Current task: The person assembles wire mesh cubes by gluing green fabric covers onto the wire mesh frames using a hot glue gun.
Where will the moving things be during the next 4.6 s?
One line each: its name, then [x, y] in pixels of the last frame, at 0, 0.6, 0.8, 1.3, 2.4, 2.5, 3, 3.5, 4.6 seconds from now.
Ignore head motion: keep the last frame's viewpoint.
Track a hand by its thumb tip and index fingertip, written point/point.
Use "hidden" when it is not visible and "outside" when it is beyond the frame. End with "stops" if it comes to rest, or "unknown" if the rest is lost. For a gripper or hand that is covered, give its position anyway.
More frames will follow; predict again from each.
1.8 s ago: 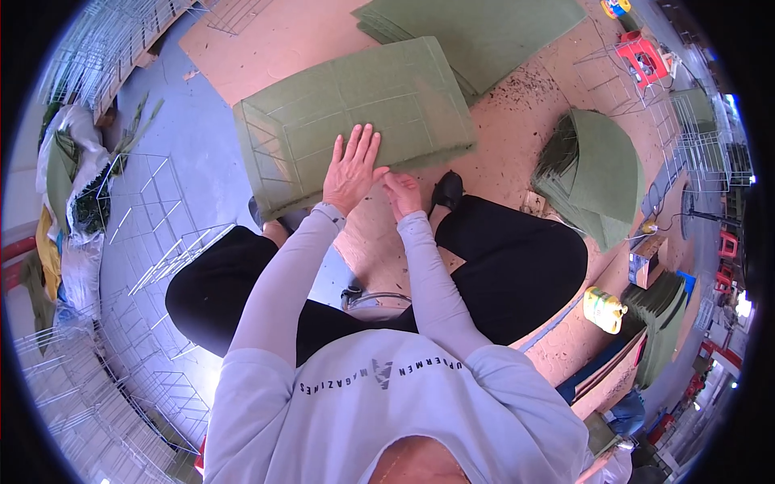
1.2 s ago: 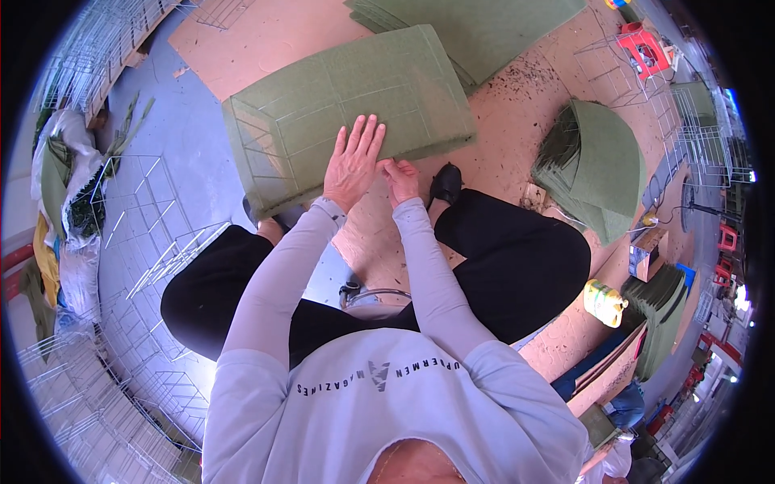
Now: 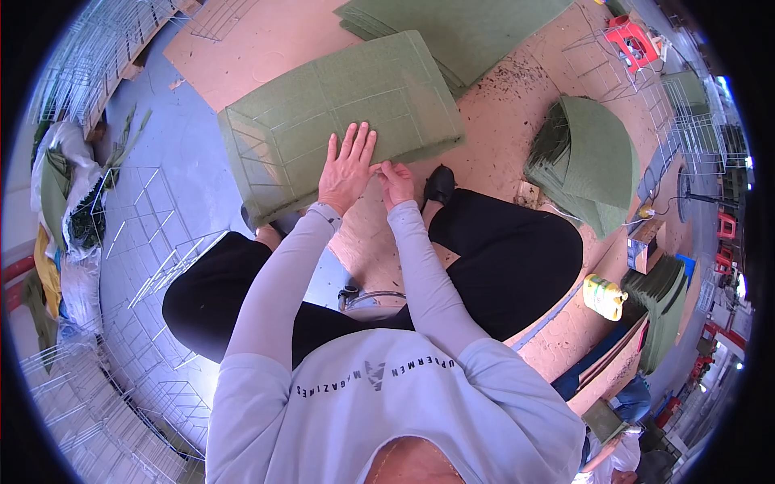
left hand: [380, 166]/[371, 132] [391, 163]/[383, 126] [391, 162]/[383, 127] [394, 163]/[382, 127] [368, 176]/[350, 133] [367, 176]/[351, 134] [364, 178]/[348, 138] [347, 181]/[335, 144] [317, 196]/[299, 158]
right hand: [386, 163]/[385, 167] [403, 156]/[403, 162] [413, 158]/[408, 167] [407, 111]/[417, 100] [382, 126]/[391, 105] [381, 126]/[390, 106] [350, 146]/[352, 121] [333, 162]/[332, 132] [331, 163]/[331, 133]

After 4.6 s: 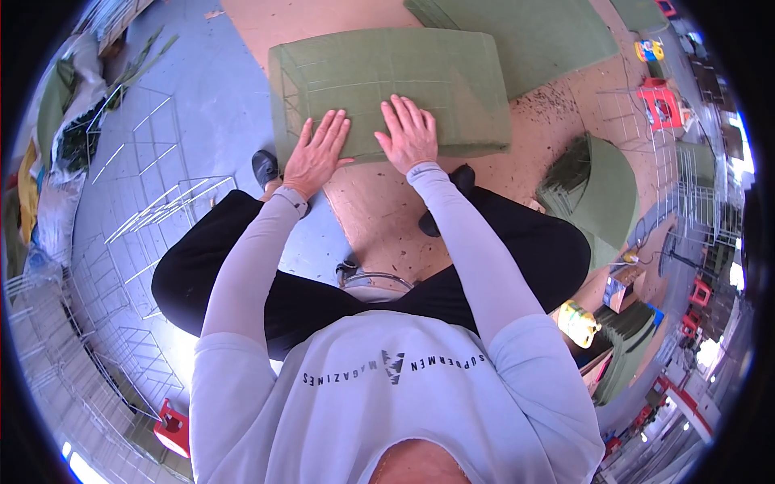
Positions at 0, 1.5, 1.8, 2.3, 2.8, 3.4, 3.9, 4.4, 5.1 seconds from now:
wire mesh cube with green fabric cover: [387, 99] [391, 98] [392, 97] [389, 98] [390, 94] [374, 82] [360, 90] [357, 89] [329, 124]
left hand: [352, 161]/[346, 118] [352, 158]/[346, 118] [349, 162]/[335, 121] [301, 148]/[298, 145] [300, 144]/[300, 145] [240, 145]/[251, 138] [223, 168]/[237, 160] [224, 167]/[238, 159] [207, 33]/[223, 43]
right hand: [377, 133]/[387, 103] [386, 132]/[401, 104] [393, 135]/[407, 104] [504, 122]/[507, 127] [504, 133]/[495, 131] [476, 85]/[476, 79] [409, 122]/[408, 117] [422, 115]/[418, 109] [465, 121]/[463, 116]

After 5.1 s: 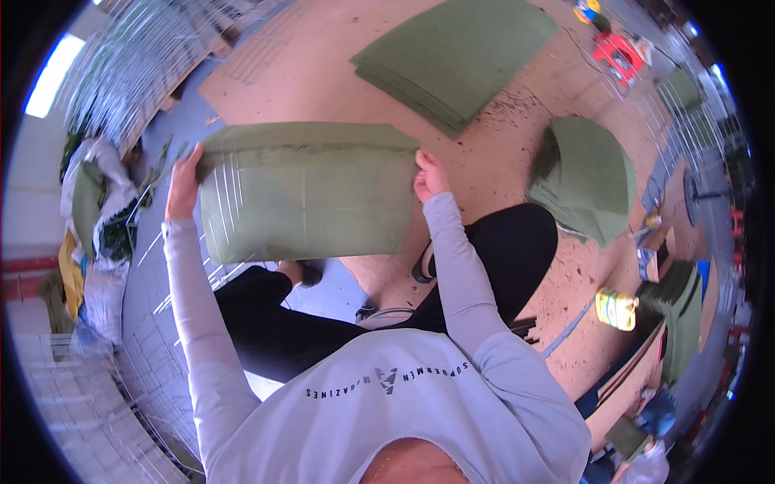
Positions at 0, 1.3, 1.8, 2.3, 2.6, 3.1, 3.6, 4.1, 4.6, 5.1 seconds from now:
wire mesh cube with green fabric cover: [309, 190] [335, 152] [354, 145] [358, 146] [355, 146] [329, 142] [296, 159] stops
left hand: [206, 142]/[220, 147] [426, 189]/[414, 189] [405, 228]/[400, 221] [406, 231]/[404, 220] [412, 231]/[404, 220] [318, 155]/[310, 153] [197, 179]/[204, 178] [194, 205]/[201, 202] [196, 212]/[204, 211] [200, 201]/[207, 200]
right hand: [423, 155]/[420, 152] [420, 230]/[416, 229] [400, 216]/[397, 217] [405, 215]/[403, 216] [408, 213]/[406, 214] [414, 214]/[410, 214] [415, 171]/[401, 170] [392, 123]/[382, 128] [373, 124]/[373, 127] [391, 143]/[393, 143]

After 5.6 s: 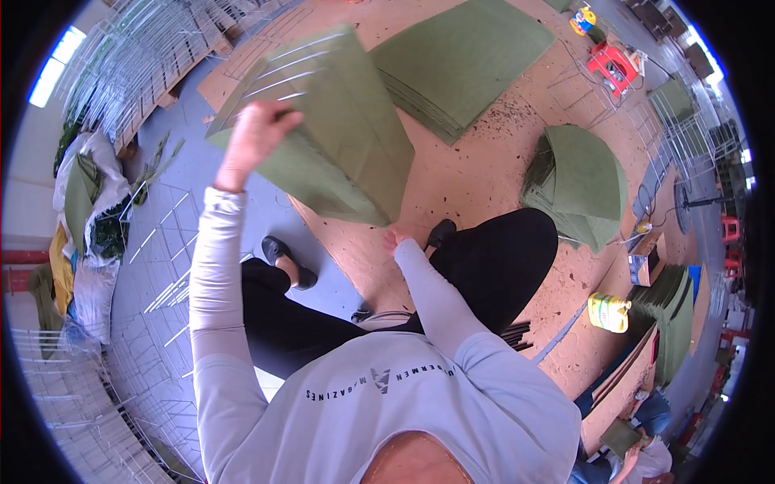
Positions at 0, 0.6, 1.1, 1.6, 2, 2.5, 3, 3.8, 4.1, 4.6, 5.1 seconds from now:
wire mesh cube with green fabric cover: [327, 127] [338, 144] [328, 143] [355, 139] [367, 148] [341, 143] [330, 144] [328, 146] [321, 150] [351, 135] [354, 146]
orange hot glue gun: hidden hidden hidden [518, 264] [518, 264] [530, 266] [594, 226] [326, 170] [341, 125] [474, 115] [449, 163]
left hand: [297, 120]/[291, 120] [369, 231]/[363, 229] [366, 223]/[359, 221] [362, 222]/[360, 219] [347, 224]/[344, 219] [361, 227]/[357, 222] [369, 227]/[362, 225] [293, 217]/[287, 199] [303, 217]/[294, 196] [392, 208]/[389, 203] [377, 218]/[373, 200]
right hand: [394, 221]/[390, 224] [389, 215]/[375, 220] [433, 159]/[427, 156] [566, 231]/[558, 227] [492, 278]/[484, 281] [510, 275]/[512, 280] [599, 224]/[600, 205] [416, 192]/[403, 163] [413, 136]/[403, 132] [498, 129]/[482, 122] [496, 184]/[479, 171]

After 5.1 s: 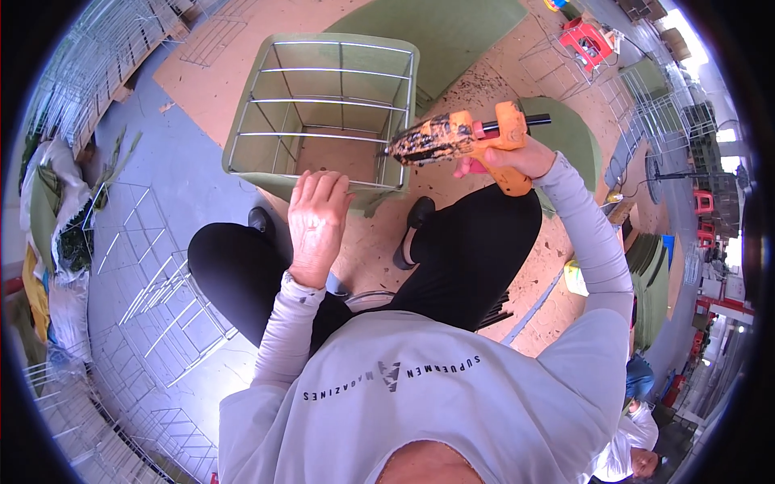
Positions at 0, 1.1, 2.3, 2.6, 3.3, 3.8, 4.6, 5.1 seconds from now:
wire mesh cube with green fabric cover: [325, 121] [358, 132] [358, 132] [358, 132] [358, 132] [358, 132] [349, 133] [348, 123]
orange hot glue gun: [466, 139] [694, 210] [698, 225] [702, 200] [704, 214] [715, 254] [495, 48] [477, 133]
left hand: [354, 197]/[349, 179] [521, 244]/[536, 235] [558, 391]/[577, 385] [625, 409]/[625, 387] [571, 327]/[589, 312] [376, 169]/[381, 140] [364, 180]/[362, 175] [324, 195]/[333, 176]
right hand: [485, 157]/[463, 143] [678, 208]/[652, 168] [696, 214]/[678, 188] [715, 202]/[696, 180] unknown

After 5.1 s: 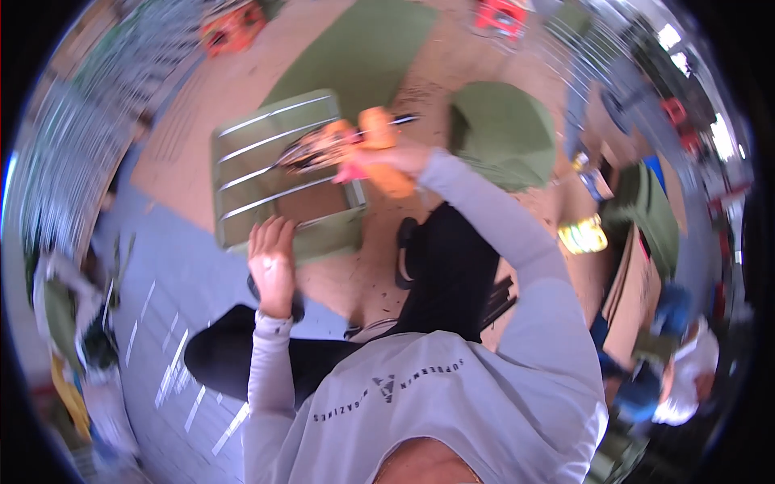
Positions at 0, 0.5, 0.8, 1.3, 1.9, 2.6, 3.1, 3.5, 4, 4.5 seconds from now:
wire mesh cube with green fabric cover: [288, 177] [276, 184] stops
orange hot glue gun: [345, 145] [365, 186] [343, 190] [337, 187] [353, 186] [372, 185] [345, 190] [341, 188] [342, 189] [317, 196]
left hand: [288, 241]/[290, 223] [274, 255]/[272, 241] [277, 262]/[269, 241] [277, 259]/[270, 241] [277, 260]/[268, 241] [280, 257]/[273, 242] [283, 258]/[276, 242] unknown
right hand: [352, 157]/[345, 150] [383, 198]/[367, 186] [358, 203]/[355, 202] [349, 198]/[346, 193] [365, 196]/[367, 195] [386, 196]/[391, 197] [358, 201]/[358, 197] [353, 196]/[354, 191] [354, 200]/[355, 194] [327, 206]/[328, 200]

